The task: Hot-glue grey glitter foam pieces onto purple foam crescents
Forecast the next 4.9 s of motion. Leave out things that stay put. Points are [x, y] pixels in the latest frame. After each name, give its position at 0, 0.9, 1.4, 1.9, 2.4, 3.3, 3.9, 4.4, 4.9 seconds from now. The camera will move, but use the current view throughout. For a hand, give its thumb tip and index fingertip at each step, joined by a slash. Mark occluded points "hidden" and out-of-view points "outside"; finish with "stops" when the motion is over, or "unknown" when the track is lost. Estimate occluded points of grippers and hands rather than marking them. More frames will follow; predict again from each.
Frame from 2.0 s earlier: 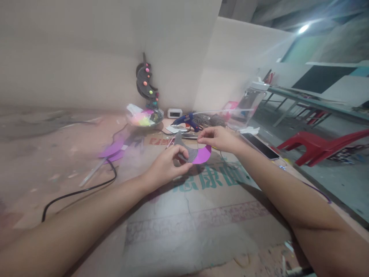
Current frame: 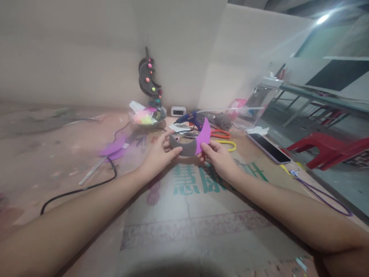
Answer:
joined grey and purple foam crescents: [194, 148] [193, 145] [189, 141] [187, 138] [187, 138] [197, 152] [198, 153] [195, 149] [193, 146]
left hand: [183, 148]/[176, 133] [183, 149]/[177, 144] [181, 144]/[175, 142] [178, 142]/[173, 139] [178, 142]/[174, 138] [185, 152]/[182, 147] [186, 154]/[182, 149] [183, 150]/[179, 145] [183, 149]/[178, 144]
right hand: [200, 144]/[200, 152] [194, 152]/[195, 157] [199, 147]/[196, 149] [197, 153]/[196, 147] [197, 153]/[196, 147] [199, 147]/[196, 147] [201, 145]/[198, 150] [197, 148]/[197, 155] [201, 144]/[198, 155]

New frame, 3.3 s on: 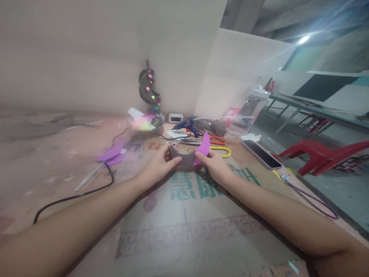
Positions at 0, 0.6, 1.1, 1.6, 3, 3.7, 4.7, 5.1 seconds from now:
joined grey and purple foam crescents: [194, 158] [195, 159] [191, 154] [190, 152] [184, 144] [191, 152] [183, 145] [184, 146]
left hand: [182, 158]/[179, 153] [182, 159]/[179, 154] [180, 155]/[176, 151] [180, 154]/[176, 150] [176, 149]/[172, 146] [180, 153]/[176, 149] [176, 148]/[171, 146] [177, 148]/[173, 145]
right hand: [195, 152]/[192, 153] [197, 151]/[195, 156] [193, 154]/[193, 160] [197, 150]/[194, 161] [195, 159]/[197, 154] [194, 152]/[195, 160] [193, 154]/[191, 156] [192, 154]/[195, 159]

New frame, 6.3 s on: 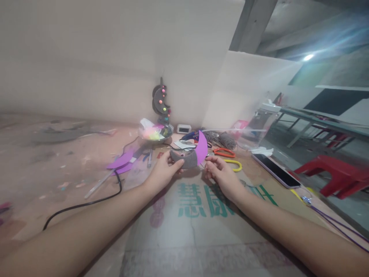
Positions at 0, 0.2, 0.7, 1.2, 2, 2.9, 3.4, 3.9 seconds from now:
joined grey and purple foam crescents: [195, 156] [198, 160] [202, 166] [202, 168] [202, 164] [200, 162] stops
left hand: [186, 161]/[181, 157] [188, 163]/[183, 160] [190, 167]/[185, 164] [190, 169]/[186, 165] [189, 167]/[187, 167] [189, 164]/[185, 169] [191, 167]/[186, 177] [191, 168]/[186, 179]
right hand: [207, 162]/[205, 161] [206, 162]/[205, 166] [203, 167]/[205, 174] [203, 166]/[205, 172] [202, 167]/[206, 175] [201, 169]/[204, 177] [200, 169]/[203, 175] [199, 172]/[203, 177]

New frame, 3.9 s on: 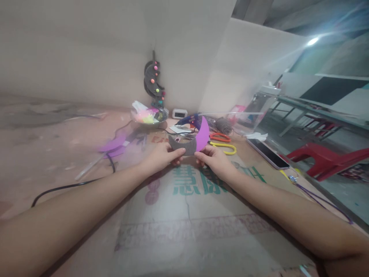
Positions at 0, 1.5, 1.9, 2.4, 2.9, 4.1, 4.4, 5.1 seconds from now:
joined grey and purple foam crescents: [195, 144] [184, 150] [182, 150] [176, 142] [147, 106] [176, 144] stops
blue hot glue gun: [189, 120] [189, 120] [189, 120] [189, 120] [189, 120] [189, 120] [191, 120] [209, 134]
piece of grey twine: hidden [195, 151] [191, 154] [187, 160] hidden [188, 176] stops
left hand: [186, 150]/[181, 161] [180, 142]/[178, 151] [180, 141]/[176, 148] [174, 135]/[172, 142] [137, 95]/[136, 103] [173, 137]/[171, 142] stops
right hand: [194, 154]/[198, 158] [200, 155]/[198, 151] [195, 156]/[193, 157] [197, 168]/[192, 164] unknown

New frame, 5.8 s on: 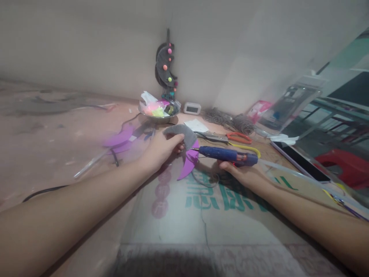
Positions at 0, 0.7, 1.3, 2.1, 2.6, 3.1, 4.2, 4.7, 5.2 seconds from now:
blue hot glue gun: [227, 155] [221, 158] [222, 158] [224, 156] [227, 154] [229, 151] [231, 149] [237, 134] [221, 107]
right hand: [219, 162]/[222, 163] [212, 164]/[221, 164] [212, 163]/[222, 164] [216, 160]/[223, 161] [219, 158]/[226, 160] [221, 156]/[226, 158] [221, 155]/[226, 154] [232, 138]/[234, 155] [217, 112]/[218, 114]

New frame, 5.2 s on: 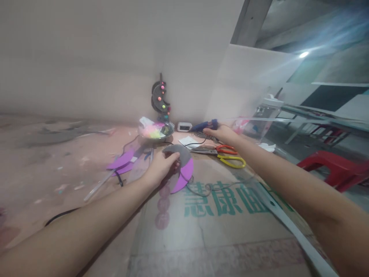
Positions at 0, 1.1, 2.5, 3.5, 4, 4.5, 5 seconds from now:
joined grey and purple foam crescents: [186, 162] [181, 156] [188, 168] [191, 172] [190, 171] [194, 172] [192, 168]
blue hot glue gun: [206, 126] [197, 135] stops
piece of grey twine: [201, 195] [191, 172] [198, 169] [200, 167] [205, 167] stops
left hand: [182, 155]/[179, 157] [176, 149]/[174, 153] [184, 158]/[180, 164] [187, 163]/[185, 164] [188, 161]/[184, 167] [194, 166]/[187, 175] [191, 162]/[184, 171]
right hand: [204, 131]/[205, 132] [192, 180]/[191, 174] [201, 167]/[201, 171] [203, 164]/[204, 167] [213, 155]/[206, 152] [200, 165]/[200, 171] [208, 182]/[192, 176]

